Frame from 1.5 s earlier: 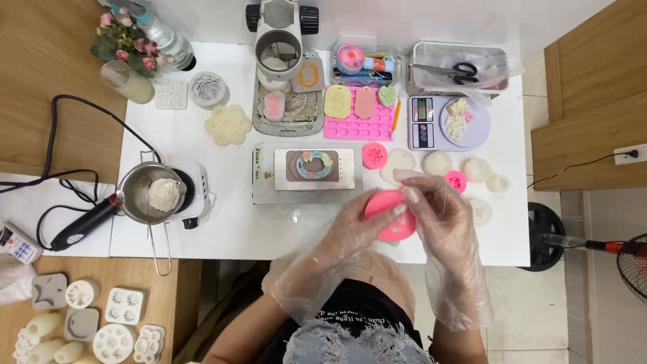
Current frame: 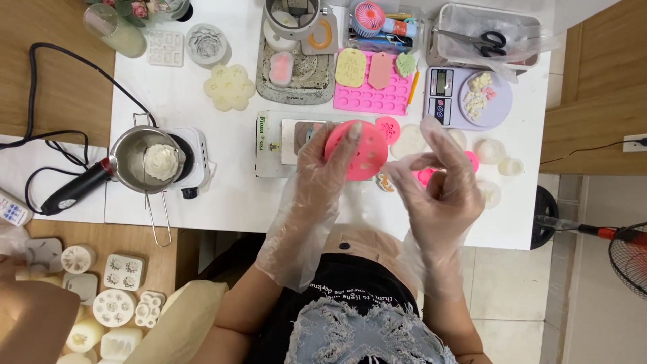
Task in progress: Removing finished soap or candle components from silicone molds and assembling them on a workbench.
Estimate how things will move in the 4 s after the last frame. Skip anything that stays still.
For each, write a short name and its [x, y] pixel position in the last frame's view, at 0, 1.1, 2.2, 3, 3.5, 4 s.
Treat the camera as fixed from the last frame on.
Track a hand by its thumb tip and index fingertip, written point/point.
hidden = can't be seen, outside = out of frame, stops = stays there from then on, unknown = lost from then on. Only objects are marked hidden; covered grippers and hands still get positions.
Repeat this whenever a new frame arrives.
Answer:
round pink silicone mold: [357, 151] [376, 158] [236, 150] [248, 153] stops
small pale green wax leaf: hidden hidden [249, 149] [261, 154] stops
tiny pink wax flower: hidden hidden [352, 159] [327, 147] stops
left hand: [354, 133]/[359, 133] [393, 143]/[387, 141] [218, 126]/[238, 141] [234, 131]/[250, 139] stops
right hand: [393, 164]/[428, 135] [408, 151]/[414, 130] [355, 162]/[359, 156] [334, 153]/[335, 143] stops

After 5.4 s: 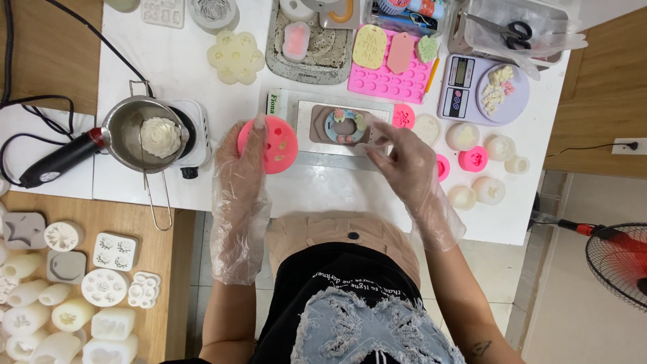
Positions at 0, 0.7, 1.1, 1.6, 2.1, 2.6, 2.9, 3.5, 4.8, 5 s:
round pink silicone mold: [268, 145] [425, 180] [443, 178] [460, 173] [484, 166] [478, 159] [472, 154] [454, 159] stops
small pale green wax leaf: [282, 146] [438, 174] [450, 170] [471, 163] [505, 158] [500, 149] [493, 145] [482, 150] stops
small pale yellow-green wax leaf: [279, 158] [442, 188] [461, 179] [475, 179] [508, 175] [504, 168] [496, 162] hidden hidden hidden
left hand: [257, 119]/[269, 127] [418, 170]/[415, 172] [448, 153]/[445, 149] [468, 140]/[458, 149] [515, 139]/[491, 138] [511, 128]/[487, 134] [504, 125]/[475, 130] [477, 137]/[463, 130] [499, 144]/[477, 142] [494, 150]/[481, 142]
right hand: [366, 151]/[374, 121] [455, 182]/[468, 161] [489, 177]/[503, 157] [513, 182]/[523, 155] [565, 207]/[595, 188] [501, 179]/[514, 163] [502, 236]/[624, 189] [468, 169]/[527, 134] [483, 172]/[512, 138] [478, 166]/[512, 136]

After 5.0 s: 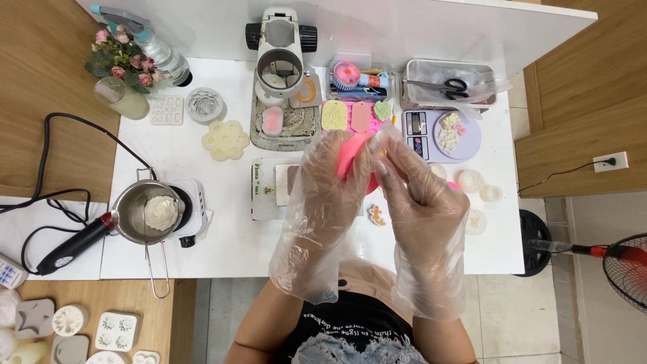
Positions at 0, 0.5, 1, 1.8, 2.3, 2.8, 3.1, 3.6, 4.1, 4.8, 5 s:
round pink silicone mold: [360, 161] [364, 168] [362, 168] [347, 160] [336, 150] [292, 142] [247, 164] [242, 187] [244, 189] [242, 188] [276, 187]
small pale green wax leaf: [382, 155] [386, 162] [385, 167] [369, 160] [358, 152] [361, 144] [348, 161] [322, 180] stops
small pale yellow-green wax leaf: hidden hidden hidden hidden hidden [306, 141] [260, 161] [254, 184] [255, 185] [254, 185] [288, 186]
left hand: [374, 146]/[367, 144] [378, 145]/[371, 152] [363, 140]/[369, 141] [344, 133]/[350, 134] [338, 125]/[339, 127] [280, 119]/[294, 135] [233, 139]/[248, 161] [227, 160]/[242, 186] [230, 165]/[245, 183] [229, 165]/[243, 184] [261, 167]/[274, 178]
right hand: [382, 166]/[398, 140] [396, 162]/[402, 145] [386, 177]/[398, 155] [374, 167]/[378, 157] [356, 159]/[363, 149] [360, 148]/[359, 136] [351, 164]/[346, 158] [327, 183]/[328, 172] [326, 185]/[323, 170] [350, 180]/[355, 167] [371, 182]/[374, 173]

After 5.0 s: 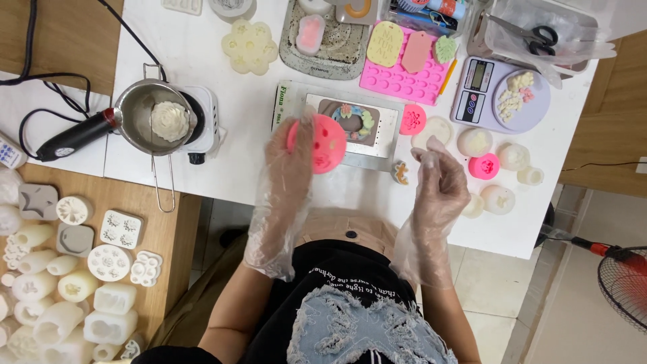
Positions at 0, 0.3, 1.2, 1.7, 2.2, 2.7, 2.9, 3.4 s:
round pink silicone mold: [316, 144] [384, 164] [451, 169] [420, 151] [411, 149] [409, 154] stops
small pale yellow-green wax leaf: [332, 145] [400, 161] [469, 165] [440, 144] [430, 142] [437, 149] [438, 149] [454, 153]
left hand: [305, 117]/[315, 129] [369, 146]/[380, 151] [462, 161]/[453, 153] [431, 132]/[424, 134] [421, 130]/[416, 128] [430, 142]/[427, 137] [429, 145]/[426, 139] [419, 134]/[419, 132]
right hand: [429, 159]/[434, 147] [441, 173]/[421, 156] [469, 186]/[510, 171] [486, 181]/[500, 158] [416, 177]/[499, 149] [421, 164]/[453, 132] [430, 163]/[450, 136] [455, 165]/[468, 146]

